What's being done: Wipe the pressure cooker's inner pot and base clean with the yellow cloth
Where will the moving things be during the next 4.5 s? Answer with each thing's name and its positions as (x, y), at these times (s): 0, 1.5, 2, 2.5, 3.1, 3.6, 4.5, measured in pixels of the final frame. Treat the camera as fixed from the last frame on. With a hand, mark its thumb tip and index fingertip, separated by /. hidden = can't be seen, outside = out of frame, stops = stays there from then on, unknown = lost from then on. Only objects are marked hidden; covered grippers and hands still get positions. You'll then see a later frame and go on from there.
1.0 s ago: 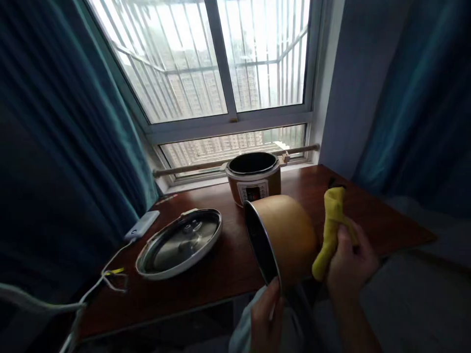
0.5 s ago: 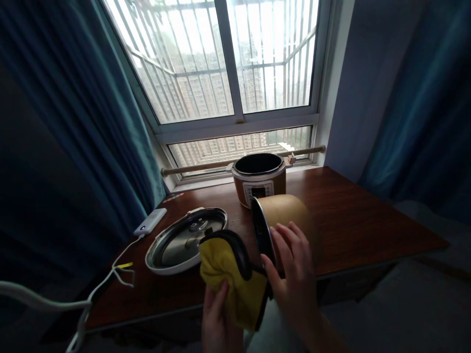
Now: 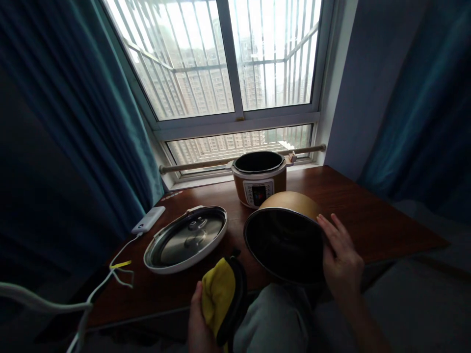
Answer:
golden inner pot: (286, 238) (291, 228) (272, 228) (271, 230) (271, 231) (269, 225) (268, 226)
yellow cloth with black trim: (224, 299) (221, 309) (220, 308) (196, 252) (262, 203) (272, 229) (271, 256)
left hand: (208, 287)/(216, 276) (207, 306)/(210, 293) (204, 306)/(208, 296) (209, 270)/(202, 260) (261, 216)/(259, 198) (286, 250)/(286, 225) (283, 278)/(282, 256)
right hand: (326, 239)/(318, 219) (310, 222)/(300, 218) (290, 227)/(280, 222) (291, 231)/(280, 227) (290, 231)/(277, 229) (292, 231)/(279, 226) (293, 243)/(285, 245)

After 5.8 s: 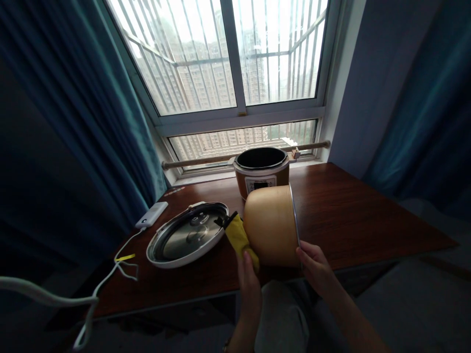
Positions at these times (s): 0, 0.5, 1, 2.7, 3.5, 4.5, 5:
yellow cloth with black trim: (241, 240) (273, 246) (246, 234) (244, 259) (233, 239) (266, 238) (235, 244)
left hand: (246, 254)/(243, 241) (282, 270)/(286, 248) (249, 249)/(238, 234) (254, 278)/(240, 258) (237, 258)/(230, 242) (277, 263)/(280, 238) (237, 256)/(236, 246)
right hand: (297, 249)/(285, 243) (290, 222)/(281, 222) (288, 220)/(281, 217) (297, 235)/(287, 235) (287, 219)/(276, 219) (293, 251)/(284, 242) (291, 229)/(282, 223)

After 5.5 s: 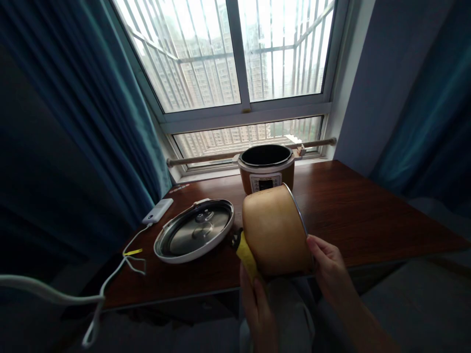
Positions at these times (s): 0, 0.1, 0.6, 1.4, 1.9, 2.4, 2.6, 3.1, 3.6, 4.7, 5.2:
golden inner pot: (277, 230) (275, 231) (273, 230) (272, 225) (270, 224) (271, 227) (270, 224) (273, 223) (273, 218) (268, 223) (268, 226)
yellow cloth with black trim: (246, 255) (252, 252) (257, 231) (242, 247) (270, 239) (237, 229) (241, 241) (262, 239) (274, 242) (266, 237) (250, 231)
left hand: (254, 281)/(242, 261) (262, 281)/(253, 258) (268, 255)/(268, 232) (245, 266)/(243, 255) (287, 265)/(292, 240) (243, 250)/(236, 233) (247, 262)/(240, 247) (280, 257)/(283, 234) (288, 265)/(296, 244) (282, 259)/(287, 239) (266, 258)/(267, 237)
right hand: (306, 240)/(297, 238) (305, 239)/(295, 238) (298, 235)/(288, 233) (303, 243)/(294, 236) (298, 246)/(290, 238) (295, 226)/(287, 225) (295, 214)/(287, 215) (305, 239)/(298, 228) (304, 230)/(296, 222) (295, 220)/(285, 217) (280, 263)/(275, 253)

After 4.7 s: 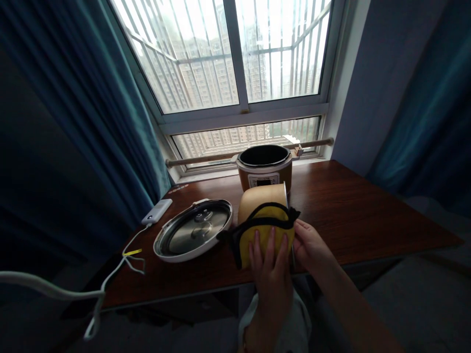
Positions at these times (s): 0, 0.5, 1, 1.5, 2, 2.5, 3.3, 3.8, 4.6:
golden inner pot: (265, 222) (265, 225) (267, 218) (266, 216) (265, 225) (260, 245) (292, 234) (288, 236) (287, 234)
yellow cloth with black trim: (263, 235) (248, 229) (246, 236) (267, 243) (239, 249) (227, 241) (262, 225) (285, 227) (284, 226)
left hand: (278, 257)/(283, 236) (264, 256)/(264, 235) (259, 258)/(259, 241) (276, 269)/(282, 250) (235, 252)/(234, 242) (226, 260)/(227, 247) (270, 249)/(278, 232) (298, 249)/(306, 236) (295, 249)/(304, 237)
right hand: (291, 218)/(281, 215) (276, 260)/(272, 250) (283, 232)/(281, 226) (288, 229)/(287, 224) (288, 259)/(285, 252) (278, 268)/(276, 246) (327, 246)/(323, 242) (319, 257)/(313, 259) (323, 272)/(320, 277)

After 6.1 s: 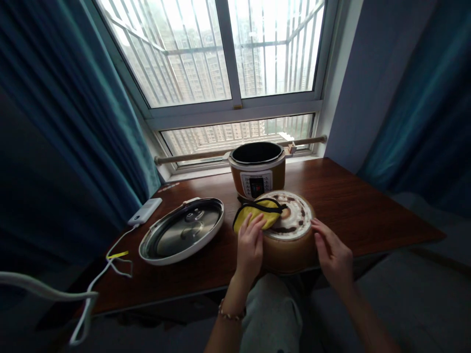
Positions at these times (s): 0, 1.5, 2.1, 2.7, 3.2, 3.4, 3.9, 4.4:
yellow cloth with black trim: (257, 214) (257, 200) (287, 239) (306, 224) (298, 214) (291, 218) (282, 203) (281, 190)
left hand: (261, 232)/(269, 221) (253, 209)/(256, 203) (295, 270)/(306, 252) (292, 264)/(271, 245) (286, 254)/(266, 232) (289, 254)/(268, 232) (295, 250)/(284, 228) (291, 249)/(284, 230)
right hand: (318, 240)/(312, 229) (309, 241)/(300, 229) (325, 241)/(325, 222) (315, 230)/(309, 220) (300, 220)/(295, 213) (285, 231)/(277, 223) (279, 216)/(269, 210) (282, 192)/(278, 188)

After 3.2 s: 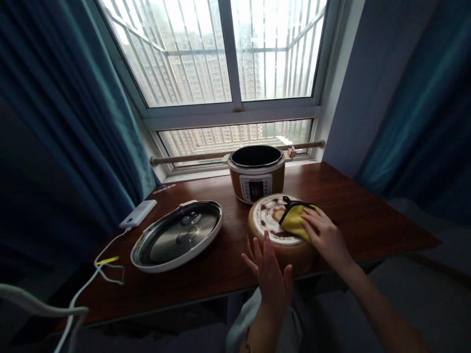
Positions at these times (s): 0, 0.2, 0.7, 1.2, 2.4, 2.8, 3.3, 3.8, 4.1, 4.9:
yellow cloth with black trim: (300, 220) (293, 224) (284, 208) (282, 195) (306, 227) (295, 219) (285, 199) (302, 201) (316, 220) (273, 245)
left hand: (288, 262)/(267, 238) (291, 261)/(270, 238) (297, 257)/(286, 234) (293, 256)/(286, 235) (294, 267)/(270, 239) (293, 265)/(270, 238) (289, 263)/(270, 238) (288, 261)/(270, 238) (287, 261)/(271, 238) (293, 263)/(289, 237)
right hand: (302, 226)/(297, 219) (287, 237)/(278, 228) (280, 221)/(270, 215) (283, 196)/(279, 193) (302, 240)/(293, 231) (288, 232)/(280, 225) (275, 207)/(270, 200) (298, 200)/(291, 200) (317, 222)/(314, 214) (307, 246)/(298, 255)

